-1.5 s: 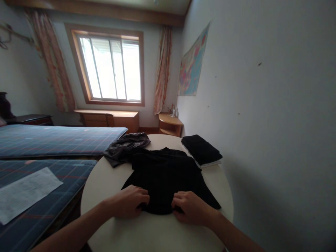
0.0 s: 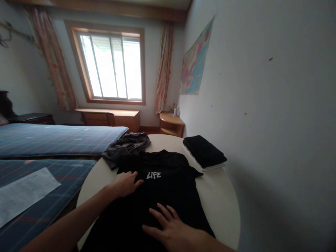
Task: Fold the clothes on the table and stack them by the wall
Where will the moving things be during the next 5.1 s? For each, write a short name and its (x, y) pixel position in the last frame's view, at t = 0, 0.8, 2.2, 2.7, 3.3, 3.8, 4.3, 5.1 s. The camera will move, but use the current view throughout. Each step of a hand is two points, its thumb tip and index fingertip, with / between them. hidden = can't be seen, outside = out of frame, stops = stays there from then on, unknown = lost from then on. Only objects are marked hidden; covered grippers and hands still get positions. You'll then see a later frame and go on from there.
black T-shirt with white and yellow print: (155, 200) (153, 191) (155, 184) (155, 184) (155, 182) (154, 182) stops
left hand: (141, 180)/(138, 177) (134, 156)/(137, 156) (160, 164)/(159, 156) (164, 167)/(164, 159) (166, 168)/(167, 160) (166, 165)/(168, 161) (174, 154)/(176, 150) (176, 154)/(177, 147)
right hand: outside/(144, 225) (175, 153)/(175, 149) (187, 152)/(189, 152) (191, 150)/(189, 147) (175, 149)/(175, 139) (182, 172)/(179, 168) (186, 168)/(183, 166) (187, 165)/(187, 168)

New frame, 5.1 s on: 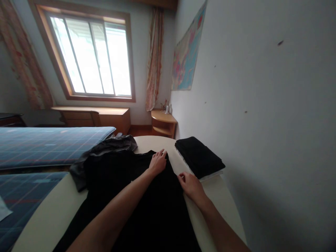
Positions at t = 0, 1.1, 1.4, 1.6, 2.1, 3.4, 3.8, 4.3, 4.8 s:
black T-shirt with white and yellow print: (135, 200) (132, 203) (129, 204) (128, 203) (128, 203) (136, 200) stops
left hand: (166, 161)/(167, 152) (158, 168)/(160, 164) (157, 169)/(155, 162) (158, 172)/(156, 163) (159, 172)/(159, 163) (160, 159)/(161, 157) (157, 163)/(161, 159) (165, 163)/(169, 157) (166, 158)/(167, 159)
right hand: (179, 176)/(179, 179) (164, 182)/(164, 176) (157, 195)/(153, 188) (157, 201)/(156, 194) (156, 196)/(158, 196) (175, 182)/(170, 174) (168, 181)/(166, 182) (172, 183)/(168, 183) (179, 183)/(181, 183)

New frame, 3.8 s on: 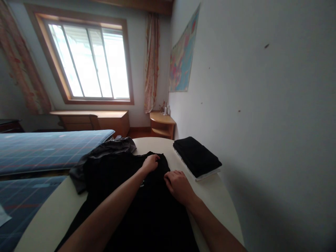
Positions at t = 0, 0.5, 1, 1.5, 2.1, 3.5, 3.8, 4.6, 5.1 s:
black T-shirt with white and yellow print: (134, 201) (135, 200) (136, 200) (135, 200) (127, 203) (127, 206) (138, 196) (139, 213) (133, 235)
left hand: (156, 163)/(159, 159) (164, 163)/(168, 158) (164, 158)/(166, 159) (167, 157)/(163, 159) (150, 158)/(151, 155) (150, 172)/(149, 163) (155, 164)/(153, 158) (151, 190)/(159, 185) (151, 205)/(158, 200)
right hand: (166, 180)/(165, 181) (170, 182)/(166, 183) (178, 182)/(179, 182) (168, 180)/(169, 172) (143, 193)/(141, 180) (135, 217)/(140, 190) (147, 199)/(148, 179) (180, 241)/(179, 231) outside

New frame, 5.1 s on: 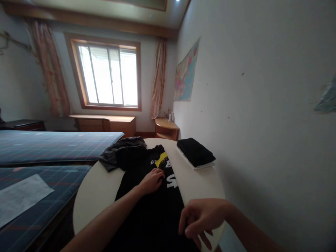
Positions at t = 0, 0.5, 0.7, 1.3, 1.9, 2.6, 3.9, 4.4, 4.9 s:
black T-shirt with white and yellow print: (151, 192) (152, 190) (154, 190) (153, 187) (151, 183) (155, 180) stops
left hand: (161, 181)/(166, 179) (166, 196)/(164, 178) (172, 200)/(169, 181) (136, 160)/(134, 154) (132, 153)/(132, 152) (137, 151)/(135, 147) (130, 157)/(128, 153) (129, 157)/(129, 154) (134, 156)/(137, 151)
right hand: (184, 231)/(181, 230) (176, 178)/(179, 181) (178, 180)/(181, 181) (165, 160)/(166, 154) (163, 152)/(163, 150) (161, 152)/(163, 149) (137, 147)/(134, 144) (136, 156)/(136, 147) (139, 147)/(139, 149)

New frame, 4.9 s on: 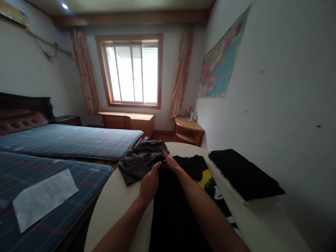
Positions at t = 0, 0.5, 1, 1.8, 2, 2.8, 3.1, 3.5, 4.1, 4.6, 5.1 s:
black T-shirt with white and yellow print: (184, 206) (183, 207) (184, 206) (184, 206) (184, 205) (188, 205) (195, 210) (197, 209) (197, 209) (190, 198) (190, 203)
left hand: (157, 171)/(160, 163) (160, 187)/(162, 170) (156, 185)/(160, 183) (158, 184)/(159, 180) (159, 184)/(162, 182) (167, 182)/(167, 182) (181, 181)/(180, 180) (192, 202)/(194, 187) (197, 201)/(191, 182) (191, 181)/(190, 169) (180, 213)/(181, 193)
right hand: (161, 157)/(160, 158) (170, 162)/(169, 157) unknown

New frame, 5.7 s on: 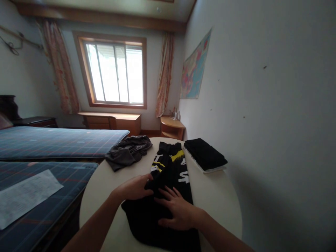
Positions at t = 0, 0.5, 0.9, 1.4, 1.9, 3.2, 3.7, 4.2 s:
left hand: (150, 193)/(154, 183) (153, 203)/(164, 202) (161, 189)/(164, 188) (155, 182)/(160, 175) (159, 195)/(168, 194) (156, 196)/(162, 188) (155, 187)/(157, 187) (158, 194)/(164, 186)
right hand: (160, 225)/(154, 199) (174, 246)/(163, 243) (163, 240)/(156, 226) (162, 241)/(158, 236) (171, 170)/(168, 168) (168, 215)/(162, 196) (148, 251)/(148, 230) outside/(152, 224)

